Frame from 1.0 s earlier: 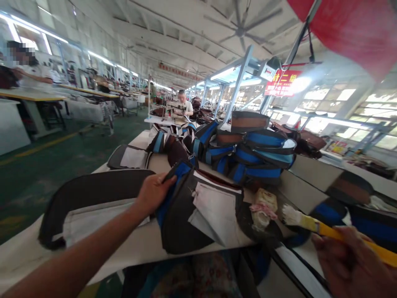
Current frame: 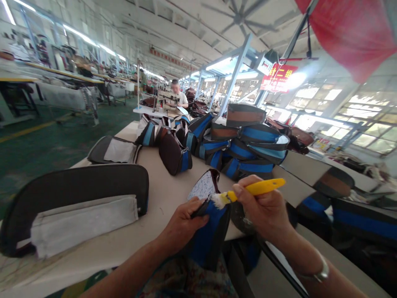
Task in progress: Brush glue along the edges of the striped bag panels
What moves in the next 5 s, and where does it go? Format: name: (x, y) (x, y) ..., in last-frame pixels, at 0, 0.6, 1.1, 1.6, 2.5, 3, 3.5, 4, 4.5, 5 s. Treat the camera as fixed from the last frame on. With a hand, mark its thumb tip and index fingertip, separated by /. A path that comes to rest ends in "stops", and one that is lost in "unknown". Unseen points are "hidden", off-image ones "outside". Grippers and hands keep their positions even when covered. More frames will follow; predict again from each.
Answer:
yellow-handled glue brush: (247, 191) (261, 200) (263, 203) (262, 205) (257, 209) (242, 198) (230, 189) (229, 194) (233, 186) (270, 189)
gray pouch with dark and light blue stripes: (208, 215) (209, 215) (209, 212) (207, 214) (202, 214) (191, 204) (192, 210) (195, 212) (197, 213) (199, 219)
left hand: (210, 217)/(212, 218) (211, 215)/(212, 219) (220, 221)/(222, 216) (221, 228)/(224, 221) (197, 208)/(198, 201) (181, 211)/(180, 195) (185, 203)/(187, 195) (188, 204)/(195, 199) (191, 209)/(198, 203) (188, 194)/(194, 190)
right hand: (241, 185)/(241, 192) (243, 197)/(245, 202) (252, 200)/(253, 204) (251, 206)/(251, 209) (267, 198)/(261, 207) unknown

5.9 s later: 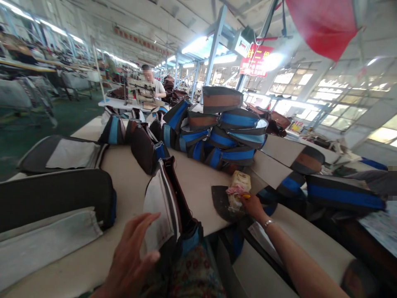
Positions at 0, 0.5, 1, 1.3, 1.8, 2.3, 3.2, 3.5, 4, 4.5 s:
yellow-handled glue brush: (246, 196) (251, 207) (247, 200) (241, 191) (229, 205) (228, 217) (210, 229) (199, 227) (222, 200) (142, 228)
gray pouch with dark and light blue stripes: (171, 207) (169, 209) (161, 212) (165, 215) (161, 218) (160, 219) (156, 226) (155, 227) (152, 236) (129, 248)
left hand: (157, 245)/(156, 215) (176, 241)/(178, 226) (164, 221)/(165, 226) (177, 224)/(179, 228) (171, 223)/(168, 233) (168, 223)/(166, 231) (175, 243)/(178, 235) (178, 244)/(178, 243) (143, 247)/(152, 235) (107, 268)/(100, 236)
right hand: (239, 194)/(242, 197) (243, 204)/(245, 204) unknown

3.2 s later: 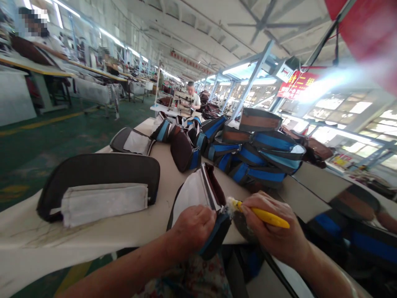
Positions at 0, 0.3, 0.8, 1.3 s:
yellow-handled glue brush: (256, 213) (246, 210) (266, 196) (203, 200)
gray pouch with dark and light blue stripes: (200, 207) (199, 208) (199, 211) (185, 213)
left hand: (216, 222)/(217, 218) (219, 224)/(216, 224) (196, 215)/(201, 210) (175, 219)/(171, 198)
right hand: (243, 209)/(241, 214) (236, 210)/(235, 215) (265, 192)/(260, 195) (214, 195)/(206, 199)

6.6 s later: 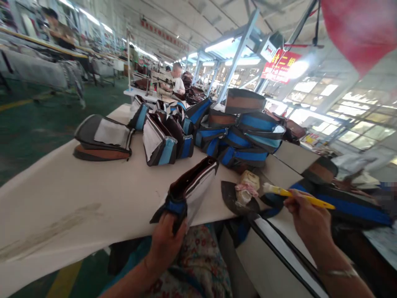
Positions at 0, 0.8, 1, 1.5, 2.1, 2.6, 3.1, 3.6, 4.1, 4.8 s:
yellow-handled glue brush: (295, 196) (257, 193) (257, 195) (264, 195) (271, 187) (247, 183) (250, 195) (262, 193) (245, 192) (262, 194)
dark gray pouch with blue stripe and white pocket: (186, 192) (201, 183) (203, 181) (204, 183) (204, 185) (206, 189) (207, 190) (206, 190) stops
left hand: (183, 220)/(180, 223) (192, 204)/(189, 190) (197, 198)/(198, 192) (200, 193)/(201, 195) (211, 187)/(208, 193) (219, 191)/(218, 195) (219, 191)/(219, 195) (218, 188)/(217, 188) (218, 192)/(218, 196) (221, 196)/(221, 194)
right hand: (289, 190)/(287, 192) (250, 189)/(251, 192) (251, 194)/(251, 195) (260, 192)/(259, 194) (266, 183)/(265, 186) (245, 182)/(241, 181) (246, 196)/(241, 190) (253, 192)/(249, 186) (245, 191)/(240, 186) (251, 194)/(245, 192)

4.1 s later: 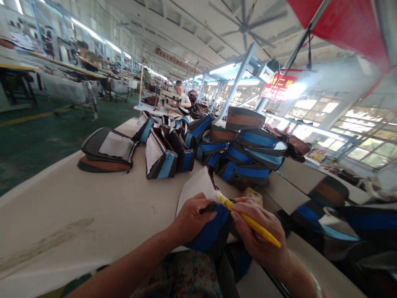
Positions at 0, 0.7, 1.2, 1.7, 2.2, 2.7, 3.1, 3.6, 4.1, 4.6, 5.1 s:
yellow-handled glue brush: (243, 216) (260, 221) (246, 216) (256, 202) (205, 198) (205, 204) (215, 200) (200, 202) (235, 209) (237, 217) (224, 219)
dark gray pouch with blue stripe and white pocket: (202, 211) (201, 211) (202, 211) (191, 225) (180, 225) (177, 228) (180, 228) (174, 233) (165, 219) (153, 213) (146, 215)
left hand: (215, 214)/(216, 218) (219, 218)/(219, 216) (224, 228)/(222, 229) (191, 206)/(195, 201) (148, 213)/(150, 211) (155, 234)/(157, 216) (167, 213)/(175, 212) (163, 211)/(170, 209) (134, 179)/(140, 175) (189, 274)/(169, 240) (166, 240)/(172, 225)
right hand: (244, 216)/(238, 209) (249, 220)/(243, 217) (242, 217)/(238, 219) (265, 200)/(254, 202) (215, 192)/(210, 196) (214, 198)/(207, 201) (214, 193)/(211, 194) (193, 200)/(188, 198) (230, 202)/(226, 199) (241, 213)/(236, 219) (219, 206)/(216, 215)

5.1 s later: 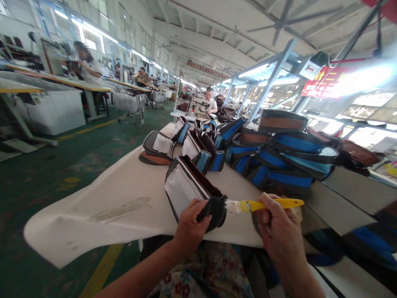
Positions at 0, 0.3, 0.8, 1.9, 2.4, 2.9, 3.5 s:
yellow-handled glue brush: (264, 204) (237, 192) (245, 190) (242, 197) (274, 191) (229, 216) (229, 187)
dark gray pouch with blue stripe and white pocket: (194, 195) (192, 194) (189, 195) (192, 196) (192, 201) (202, 224) (198, 227)
left hand: (209, 217)/(214, 206) (204, 217)/(209, 209) (199, 212)/(203, 207) (215, 226)/(217, 226) (201, 217)/(210, 213) (186, 197)/(192, 193) (190, 204)/(198, 195)
right hand: (259, 193)/(256, 201) (234, 183)/(234, 191) (242, 181)/(242, 188) (227, 195)/(230, 202) (265, 187)/(265, 195) (237, 202)/(233, 211) (233, 178)/(233, 184)

